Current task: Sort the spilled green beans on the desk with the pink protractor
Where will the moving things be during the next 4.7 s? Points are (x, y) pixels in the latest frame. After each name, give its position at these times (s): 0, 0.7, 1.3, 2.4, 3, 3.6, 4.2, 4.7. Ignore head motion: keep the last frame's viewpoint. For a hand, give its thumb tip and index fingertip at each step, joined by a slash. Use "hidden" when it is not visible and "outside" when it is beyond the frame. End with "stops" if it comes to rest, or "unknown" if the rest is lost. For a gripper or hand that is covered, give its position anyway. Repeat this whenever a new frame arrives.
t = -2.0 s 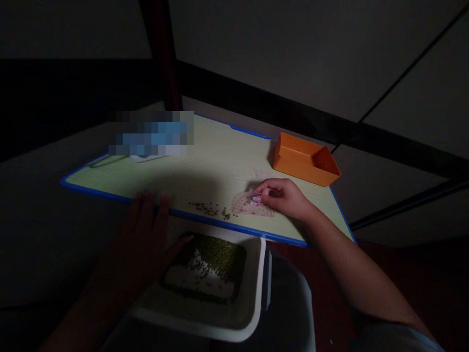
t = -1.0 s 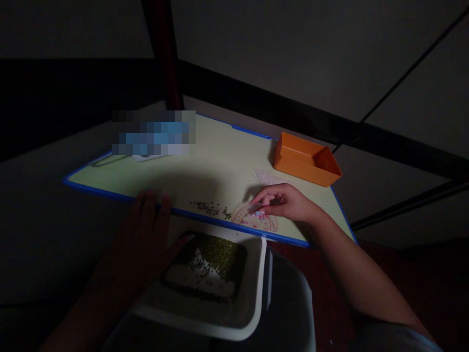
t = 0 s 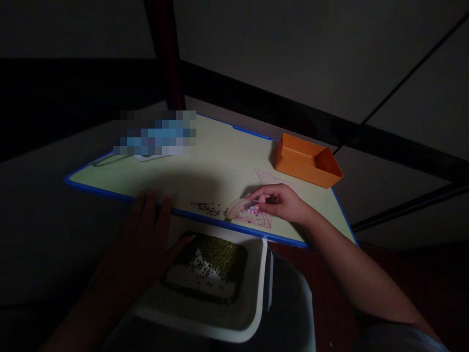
right hand: (253, 209)/(246, 204) (254, 213)/(247, 207) (250, 210)/(245, 204) (252, 200)/(245, 193) (254, 202)/(248, 196) (255, 207)/(248, 202) (255, 205)/(248, 199) (253, 210)/(246, 204)

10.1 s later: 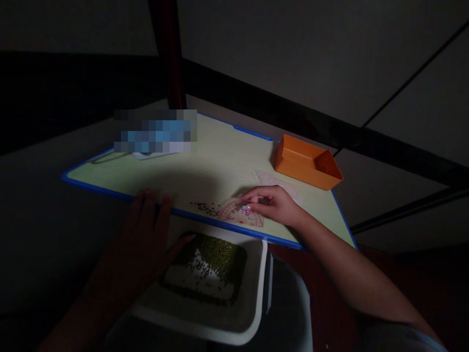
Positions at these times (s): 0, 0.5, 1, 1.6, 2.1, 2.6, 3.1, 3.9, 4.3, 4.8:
pink transparent protractor: (241, 212) (250, 212) (233, 214) (241, 212) (237, 209) (267, 195) (237, 204) (202, 205) (188, 198) (224, 198)
small cluster of green beans: (207, 209) (206, 208) (206, 208) (206, 208) (206, 208) (206, 208) (206, 208) (202, 210) (214, 207) (226, 205)
left hand: (191, 240)/(170, 197) (189, 238)/(168, 199) (187, 241)/(169, 196) (183, 240)/(166, 197) stops
right hand: (246, 209)/(239, 202) (258, 207)/(253, 198) (243, 217)/(238, 209) (250, 213)/(248, 206) (246, 209)/(244, 203) (273, 193)/(273, 190) (247, 201)/(245, 196) (213, 205)/(213, 197) (199, 198)/(198, 193) (233, 197)/(231, 191)

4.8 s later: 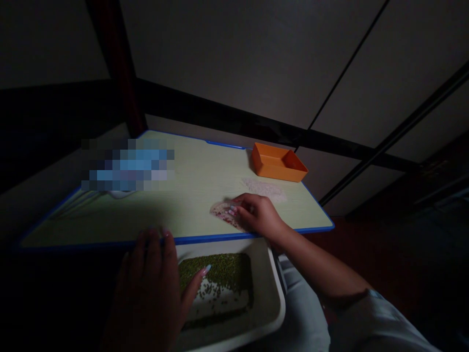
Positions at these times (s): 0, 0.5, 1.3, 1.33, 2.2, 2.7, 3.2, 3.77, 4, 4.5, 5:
pink transparent protractor: (227, 212) (242, 205) (263, 208) (263, 208) (262, 207) (254, 202) (265, 211) (263, 205) (264, 209) (261, 207) (260, 212)
small cluster of green beans: (229, 218) (237, 210) (233, 210) stops
right hand: (236, 209)/(231, 205) (255, 200)/(249, 198) (272, 205)/(266, 203) (272, 205)/(266, 203) (272, 204)/(267, 201) (263, 198)/(257, 196) (274, 208)/(268, 205) (273, 204)/(267, 201) (273, 205)/(268, 203) (271, 204)/(265, 201) (268, 207)/(262, 205)

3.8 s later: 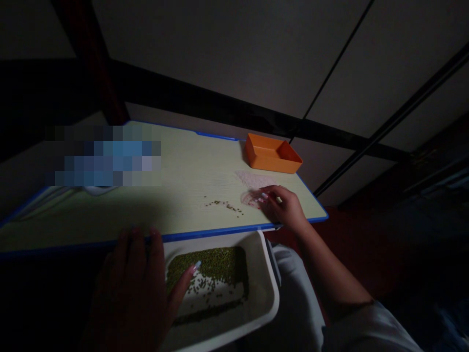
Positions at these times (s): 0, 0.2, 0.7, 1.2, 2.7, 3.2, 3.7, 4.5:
pink transparent protractor: (256, 198) (258, 202) (254, 200) (253, 205) (247, 220) (258, 205) (256, 198) (249, 210)
right hand: (267, 197)/(261, 194) (267, 198)/(261, 195) (264, 197)/(258, 194) (262, 200)/(255, 198) (255, 212)/(247, 211) (271, 201)/(265, 198) (267, 196)/(262, 192) (259, 209)/(254, 205)

